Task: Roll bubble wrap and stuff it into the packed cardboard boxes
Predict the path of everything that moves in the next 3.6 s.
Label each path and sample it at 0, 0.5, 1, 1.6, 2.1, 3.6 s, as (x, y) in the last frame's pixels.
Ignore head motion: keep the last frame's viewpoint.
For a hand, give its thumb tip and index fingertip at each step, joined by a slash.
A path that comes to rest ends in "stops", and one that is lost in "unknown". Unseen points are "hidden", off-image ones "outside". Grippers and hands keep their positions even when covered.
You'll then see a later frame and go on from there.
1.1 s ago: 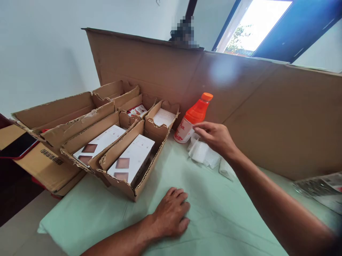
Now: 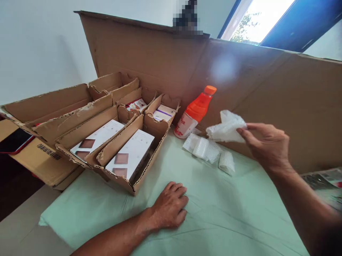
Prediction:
bubble wrap sheet: (227, 128) (232, 164) stops
folded bubble wrap piece: hidden hidden hidden (124, 111) (219, 128) (211, 135)
left hand: (186, 213)/(186, 204) (185, 210)/(183, 202) (185, 207)/(183, 201) (186, 208)/(184, 201) (186, 211)/(188, 202) unknown
right hand: (238, 128)/(236, 127) (161, 116)/(156, 114) (126, 119)/(123, 123) (130, 100)/(128, 104) (227, 130)/(222, 130) (171, 156)/(167, 155)

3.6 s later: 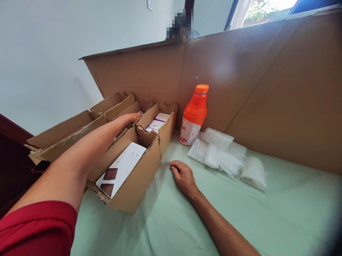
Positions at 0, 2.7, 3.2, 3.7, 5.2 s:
bubble wrap sheet: hidden hidden hidden (108, 96) (232, 154)
right hand: (173, 167)/(168, 166) (230, 152)/(231, 148) (229, 152)/(231, 147) (230, 152)/(231, 147) (229, 157)/(231, 151)

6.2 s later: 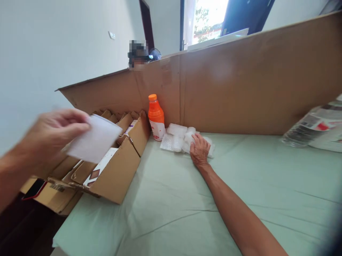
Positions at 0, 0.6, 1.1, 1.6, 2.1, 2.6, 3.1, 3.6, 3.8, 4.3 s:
open cardboard box with white carton: (112, 172) (112, 172) (112, 172) (114, 168) (137, 205) (142, 203) (182, 188) (176, 189) (176, 188) (180, 189)
bubble wrap sheet: (210, 148) (210, 148) (210, 148) (210, 148) (210, 148) (210, 148) (210, 148) (209, 147) (236, 161) (261, 234)
folded bubble wrap piece: (95, 139) (168, 138) (168, 139) (165, 140) stops
left hand: (105, 126)/(102, 126) (170, 140)/(167, 131) (171, 149)/(169, 139) (108, 168)/(111, 152) (94, 239)/(103, 222) (122, 226)/(118, 200) (162, 210)/(153, 188) (160, 209)/(149, 190) (161, 209)/(151, 191) (162, 213)/(154, 193)
right hand: (192, 142)/(191, 135) (192, 144)/(190, 137) (190, 143)/(188, 138) (191, 142)/(192, 135) (203, 186)/(198, 175) (194, 250)/(183, 216) (232, 206)/(218, 196) (220, 154)/(214, 151) (255, 159)/(245, 155) (273, 216)/(259, 211)

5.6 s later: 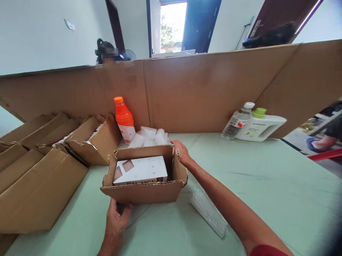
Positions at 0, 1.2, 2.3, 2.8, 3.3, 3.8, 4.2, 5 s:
open cardboard box with white carton: (144, 176) (139, 183) stops
bubble wrap sheet: (208, 212) (158, 246) outside outside outside outside (181, 242) (195, 231)
bubble wrap sheet: (159, 142) (159, 142) (159, 142) (208, 212) outside stops
left hand: (128, 202)/(123, 191) outside outside outside outside outside outside (195, 249)/(189, 234)
right hand: (169, 149)/(168, 146) outside (201, 218)/(195, 204) (211, 200)/(209, 195) outside outside/(205, 231) (210, 227)/(210, 208) outside

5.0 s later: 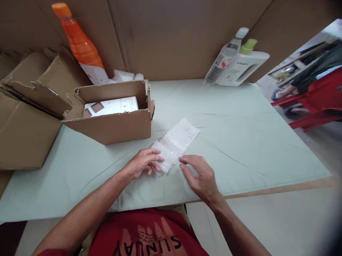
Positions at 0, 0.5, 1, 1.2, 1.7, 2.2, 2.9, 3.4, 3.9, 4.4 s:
bubble wrap sheet: (168, 153) (163, 151) (165, 158) (164, 157) (165, 166) (163, 155) (151, 172) (151, 174) (152, 169) (157, 101)
bubble wrap sheet: (182, 135) (173, 136) (164, 147) (163, 145) (164, 157) (163, 151) (150, 172) (150, 175) (151, 169) (164, 102)
left hand: (163, 157)/(161, 152) (142, 169)/(156, 154) (157, 168)/(160, 155) (157, 164)/(160, 152) (154, 172)/(160, 158) (154, 159)/(152, 148) (151, 177)/(148, 165) (146, 181)/(143, 157) (143, 173)/(144, 167) (116, 145)/(119, 140)
right hand: (179, 164)/(175, 160) (165, 168)/(161, 167) (183, 175)/(178, 170) (172, 174)/(165, 167) (172, 172)/(167, 163) (170, 166)/(166, 159) (162, 175)/(160, 164) (159, 174)/(158, 168) (160, 170)/(158, 153) (163, 100)/(166, 96)

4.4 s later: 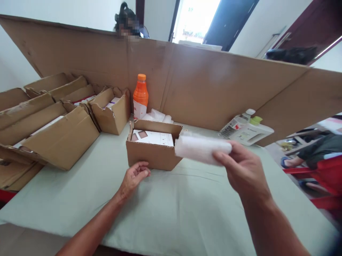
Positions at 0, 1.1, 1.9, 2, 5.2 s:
open cardboard box with white carton: (154, 146) (156, 146) (160, 147) (172, 150) hidden
open cardboard box with white carton: (56, 139) (56, 139) (56, 139) (56, 139) (75, 140)
left hand: (149, 171)/(148, 167) (148, 173)/(148, 168) (143, 159)/(138, 149) (151, 163)/(147, 152) (47, 156)/(52, 137)
right hand: (211, 151)/(208, 147) (177, 141)/(175, 144) (176, 163)/(178, 155) (185, 169)/(188, 163) unknown

